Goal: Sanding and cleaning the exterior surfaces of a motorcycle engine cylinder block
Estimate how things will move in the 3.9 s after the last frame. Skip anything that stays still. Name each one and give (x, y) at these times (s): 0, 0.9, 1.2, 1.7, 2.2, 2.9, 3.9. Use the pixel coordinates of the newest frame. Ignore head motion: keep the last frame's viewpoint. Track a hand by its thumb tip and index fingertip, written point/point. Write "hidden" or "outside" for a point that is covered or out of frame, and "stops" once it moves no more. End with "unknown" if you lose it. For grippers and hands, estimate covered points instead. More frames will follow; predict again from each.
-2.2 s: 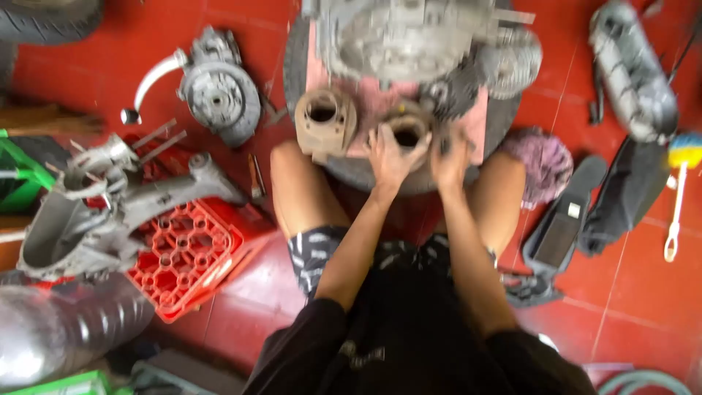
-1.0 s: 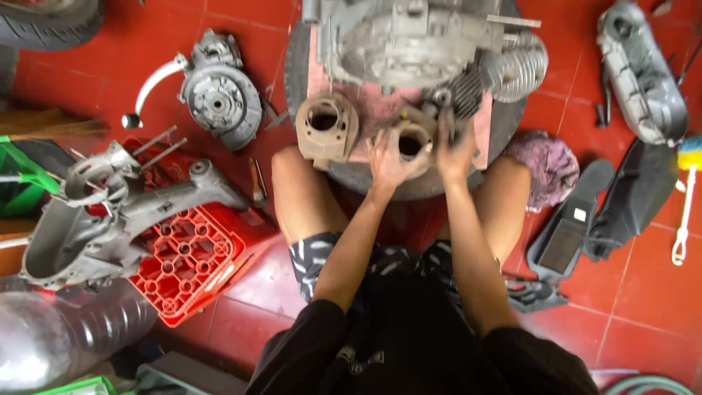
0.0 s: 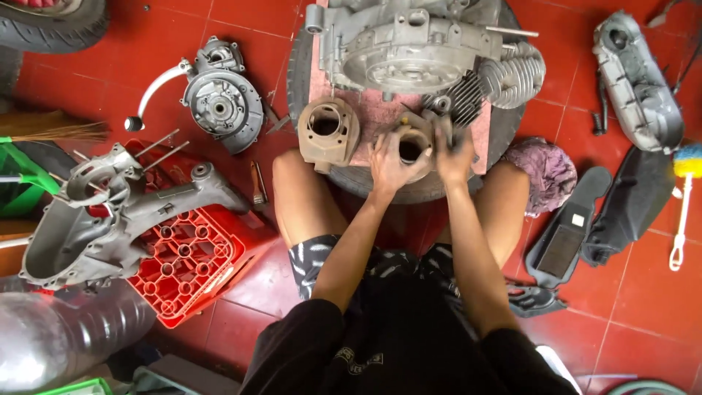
folded piece of sandpaper: (445, 129) (445, 118) (447, 138) (448, 117) (449, 119) (451, 111) (447, 128)
right hand: (439, 128)/(449, 134) (440, 115)/(450, 129) (439, 135)/(445, 146) (444, 124)/(451, 135) (445, 124)/(451, 143) (442, 117)/(457, 120) (439, 133)/(452, 149)

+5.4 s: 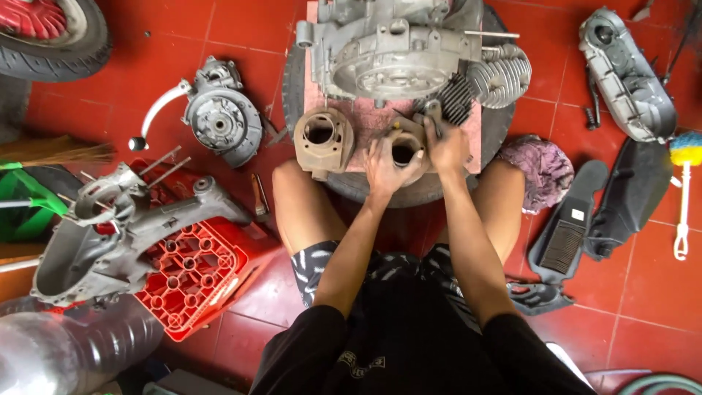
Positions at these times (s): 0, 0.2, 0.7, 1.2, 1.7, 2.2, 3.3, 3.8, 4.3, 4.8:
folded piece of sandpaper: (434, 114) (439, 136) (437, 145) (433, 131) (431, 122) (434, 126) (429, 163) (436, 141) (439, 134) (440, 151)
left hand: (424, 155)/(402, 135) (425, 153)/(400, 138) (421, 155)/(400, 135) (425, 157)/(401, 140) (425, 155)/(403, 136) (424, 154)/(401, 134) (410, 140)/(406, 132) (412, 139)/(405, 130) (411, 133)/(405, 126) (400, 129)/(406, 138)
right hand: (422, 117)/(431, 136) (430, 131)/(438, 154) (429, 141)/(433, 164) (429, 124)/(435, 142) (429, 114)/(437, 127) (427, 120)/(435, 137) (424, 157)/(429, 169) (433, 130)/(435, 151) (437, 126)/(440, 147) (442, 142)/(443, 150)

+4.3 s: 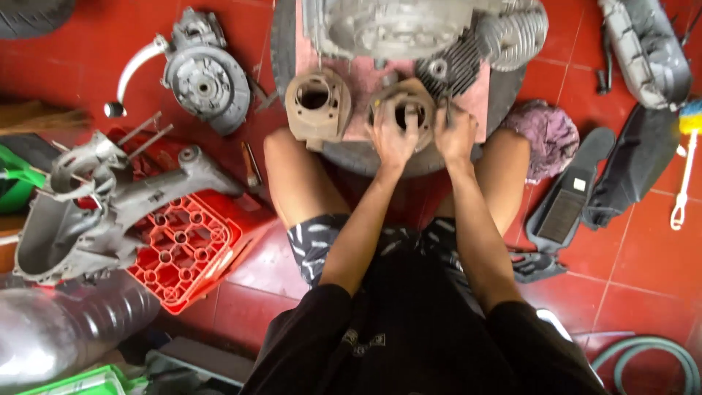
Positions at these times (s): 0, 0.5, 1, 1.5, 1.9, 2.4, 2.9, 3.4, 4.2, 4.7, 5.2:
rusty cylinder block with yellow mark: (405, 112) (409, 117) (408, 124) (410, 124) (408, 124) (407, 115) (400, 126) (401, 112) (398, 108) (397, 109) (396, 119)
folded piece of sandpaper: (445, 110) (445, 128) (429, 151) (440, 138) (437, 137) (430, 83) (430, 83) (430, 83) (430, 83) (430, 83) hidden
red-handled wire brush: (444, 124) (444, 124) (444, 124) (444, 124) (444, 124) (444, 124) (444, 124) (484, 105) (446, 155) (449, 135) (454, 141)
left hand: (413, 108)/(406, 99) (401, 103)/(407, 113) (400, 107)/(404, 123) (400, 108)/(405, 125) (395, 108)/(402, 128) (428, 132)/(401, 99) (402, 150)/(408, 102) (402, 127)/(388, 91) (396, 127)/(381, 94) (395, 127)/(381, 97) (397, 128)/(375, 102)
right hand: (440, 100)/(442, 123) (445, 118)/(445, 126) (426, 140)/(423, 158) (438, 128)/(437, 138) (429, 124)/(433, 139) (449, 101)/(446, 86) (447, 126)/(452, 136) (487, 102)/(481, 96) (438, 151)/(439, 148) (448, 117)/(447, 130) (438, 134)/(439, 126)

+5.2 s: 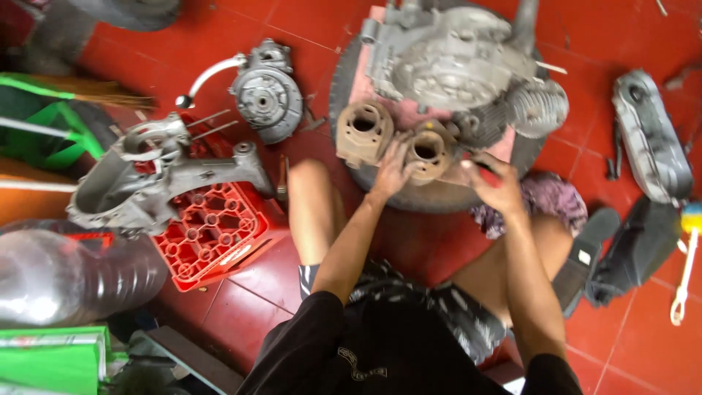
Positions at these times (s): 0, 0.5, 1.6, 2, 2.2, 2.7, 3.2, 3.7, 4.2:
rusty cylinder block with yellow mark: (428, 153) (432, 150) (433, 144) (434, 150) (431, 143) stops
left hand: (427, 160)/(412, 135) (428, 161)/(417, 136) (426, 177)/(417, 133) (425, 182)/(419, 135) (428, 177)/(412, 137) (418, 177)/(413, 132) stops
right hand: (466, 168)/(467, 161) (461, 166)/(456, 169) (473, 160)/(465, 161) (459, 173)/(456, 170) (461, 164)/(464, 167) (454, 165)/(455, 174) (461, 164)/(457, 171) (465, 159)/(464, 153) (467, 155)/(459, 160)

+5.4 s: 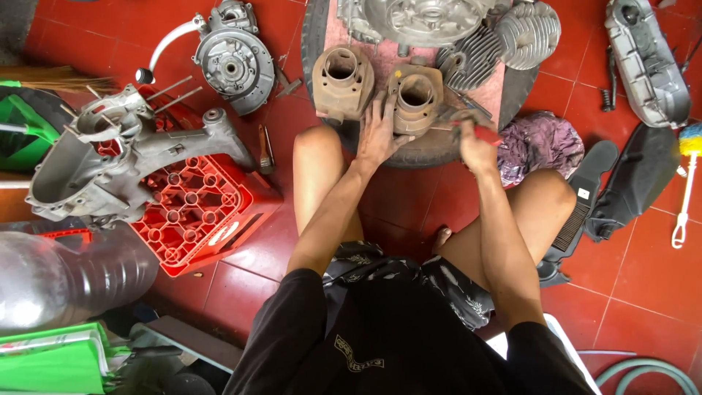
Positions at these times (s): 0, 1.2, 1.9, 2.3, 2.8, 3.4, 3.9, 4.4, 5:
red-handled wire brush: (472, 129) (468, 134) (471, 137) (481, 132) (464, 139) (473, 135) (455, 144) (432, 146) (435, 132)
left hand: (410, 139)/(394, 94) (424, 111)/(414, 72) (420, 119)/(404, 73) (403, 135)/(379, 82) (413, 137)/(376, 90) (406, 140)/(376, 123) (404, 139)/(378, 130) (403, 139)/(380, 133) (405, 140)/(378, 120)
right hand: (455, 116)/(445, 123) (460, 132)/(445, 132) (458, 133)/(446, 136) (466, 115)/(458, 120) (448, 129)/(437, 133) (466, 122)/(460, 122) (441, 140)/(430, 140) (408, 132)/(404, 129) (418, 117)/(421, 132)

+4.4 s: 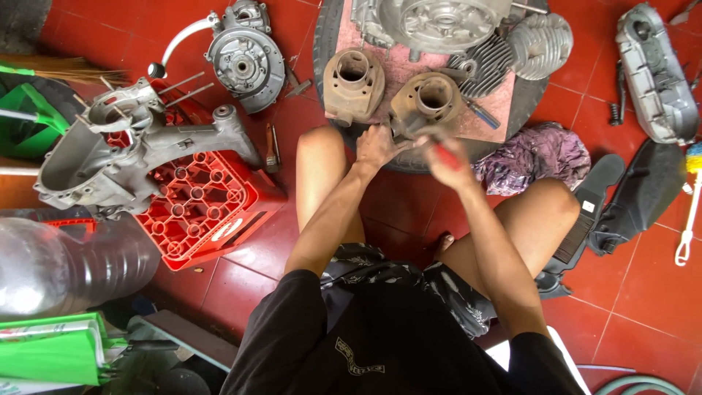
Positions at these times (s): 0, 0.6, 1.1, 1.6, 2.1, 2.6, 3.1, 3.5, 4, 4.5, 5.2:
red-handled wire brush: (439, 151) (442, 138) (449, 139) (424, 165) (431, 158) (465, 148) (469, 147) (482, 132) (467, 135) (467, 143) (486, 137)
right hand: (415, 137)/(411, 134) (426, 123)/(428, 137) (438, 126)/(436, 137) (409, 160)/(412, 159) (418, 155)/(420, 154) (450, 145)/(445, 141) (451, 132)/(442, 146) (472, 111)/(459, 124) (434, 116)/(442, 130) (449, 129)/(442, 146) (483, 113)/(464, 121)

